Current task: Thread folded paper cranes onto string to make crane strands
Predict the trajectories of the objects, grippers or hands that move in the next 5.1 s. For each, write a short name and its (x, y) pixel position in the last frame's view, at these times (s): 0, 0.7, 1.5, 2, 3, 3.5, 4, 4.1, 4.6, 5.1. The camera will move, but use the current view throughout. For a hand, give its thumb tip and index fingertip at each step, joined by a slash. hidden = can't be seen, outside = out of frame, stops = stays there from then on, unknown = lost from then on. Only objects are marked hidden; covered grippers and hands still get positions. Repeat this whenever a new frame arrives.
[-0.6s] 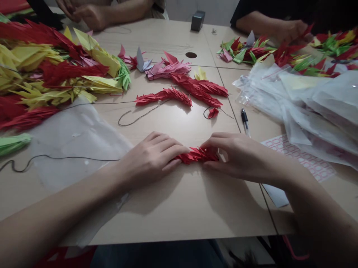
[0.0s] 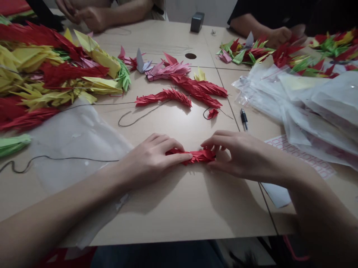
red paper crane strand: (195, 156) (194, 155) (193, 154) (190, 152) (190, 150) (190, 151) (191, 152) (191, 152) (195, 155) (190, 154)
left hand: (178, 160)/(193, 158) (179, 158)/(191, 157) (180, 158)/(190, 156) (178, 159)/(195, 152) (178, 161)/(197, 154) (178, 161)/(194, 156) (179, 161)/(195, 156) (179, 162)/(196, 156) (180, 164)/(198, 159) (179, 156)/(184, 146)
right hand: (209, 162)/(203, 153) (213, 153)/(208, 153) (211, 161)/(215, 160) (206, 158)/(206, 160) (215, 149)/(217, 154) (224, 152)/(222, 156) (210, 157)/(205, 154) (209, 156)/(206, 155) (207, 164)/(203, 154) (205, 161)/(199, 152)

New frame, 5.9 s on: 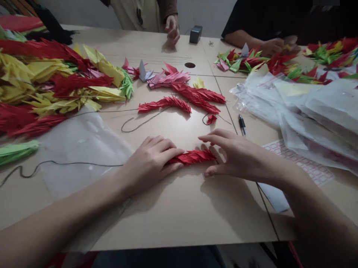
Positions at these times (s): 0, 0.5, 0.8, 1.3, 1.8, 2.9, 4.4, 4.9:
red paper crane strand: (191, 157) (193, 157) (194, 159) (194, 159) (189, 161) (188, 156) (197, 158) (200, 155)
left hand: (181, 162)/(184, 153) (180, 165)/(193, 155) (179, 164)/(193, 158) (184, 165)/(193, 159) (185, 166)/(187, 156) (179, 161)/(177, 156) (171, 156)/(175, 154) (173, 153)/(175, 157)
right hand: (205, 171)/(197, 144) (209, 160)/(200, 152) (207, 160)/(199, 155) (200, 161)/(197, 161) (196, 165)/(192, 165) (194, 158)/(190, 158) (188, 159)/(184, 154) (188, 160)/(185, 155)

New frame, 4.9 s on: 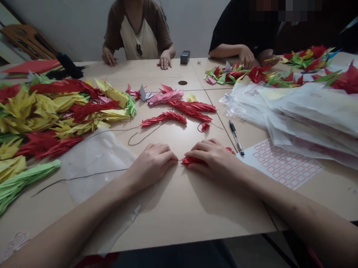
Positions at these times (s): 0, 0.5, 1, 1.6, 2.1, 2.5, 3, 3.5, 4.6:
red paper crane strand: (199, 159) (200, 158) (197, 158) (191, 154) (188, 156) (186, 158) (189, 156) stops
left hand: (175, 159)/(177, 162) (166, 155)/(168, 161) (160, 154)/(162, 158) (174, 157)/(178, 145) (179, 160)/(184, 156) (179, 159)/(183, 159) (176, 159)/(183, 159) (176, 157)/(182, 158) (178, 162)/(188, 158)
right hand: (188, 164)/(186, 160) (191, 161)/(190, 158) (191, 168)/(186, 151) (200, 162)/(194, 151) (195, 159)/(193, 157) (194, 162)/(192, 165) (193, 160)/(188, 156) (205, 161)/(198, 155) (194, 160)/(192, 158)

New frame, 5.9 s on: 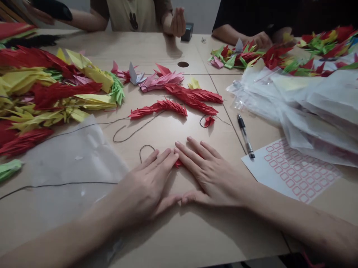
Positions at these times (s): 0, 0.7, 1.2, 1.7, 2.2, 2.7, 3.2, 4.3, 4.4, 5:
red paper crane strand: (178, 162) (179, 162) (177, 161) (178, 161) (187, 167) (193, 172) (190, 167) (194, 165) (193, 168) (193, 172)
dark threading string: (73, 183) (73, 183) (73, 183) (65, 188) (69, 188) (68, 191) (65, 191) (124, 138) (124, 143) (103, 147)
left hand: (179, 193)/(180, 157) (175, 196)/(182, 158) (153, 167)/(169, 150) (155, 165)/(166, 157) (164, 165)/(167, 167) (166, 169)/(170, 171) (165, 170)/(166, 173) outside/(27, 97) (20, 85)/(20, 78) (170, 183)/(184, 177)
right hand: (178, 203)/(174, 150) (180, 205)/(174, 151) (186, 181)/(185, 129) (185, 165)/(181, 158) (186, 175)/(184, 160) (186, 191)/(182, 165) (191, 162)/(192, 164) (193, 159)/(194, 163) (191, 161)/(193, 166) (191, 170)/(186, 161)

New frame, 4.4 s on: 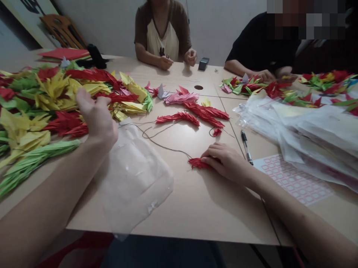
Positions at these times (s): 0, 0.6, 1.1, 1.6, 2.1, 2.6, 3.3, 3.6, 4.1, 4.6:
red paper crane strand: (202, 163) (204, 162) (196, 164) (196, 164) (195, 164) (197, 164) (199, 163) (200, 163) (198, 161) (194, 162)
dark threading string: (150, 139) (147, 133) stops
left hand: (108, 93)/(107, 89) (185, 169)/(196, 166) (181, 165)/(186, 168) (183, 166)/(187, 166) (184, 166)/(191, 165) (183, 166)/(186, 164) (183, 167)/(187, 165) (184, 167)/(193, 164) (184, 165)/(192, 163) (184, 164)/(189, 165)
right hand: (202, 157)/(202, 162) (203, 159)/(199, 154) (202, 166)/(199, 166) (201, 166)/(199, 166) (201, 168)/(198, 165) (207, 165)/(202, 163) (208, 167)/(201, 162) (206, 167)/(200, 164) (198, 168)/(195, 166) (199, 165)/(199, 171)

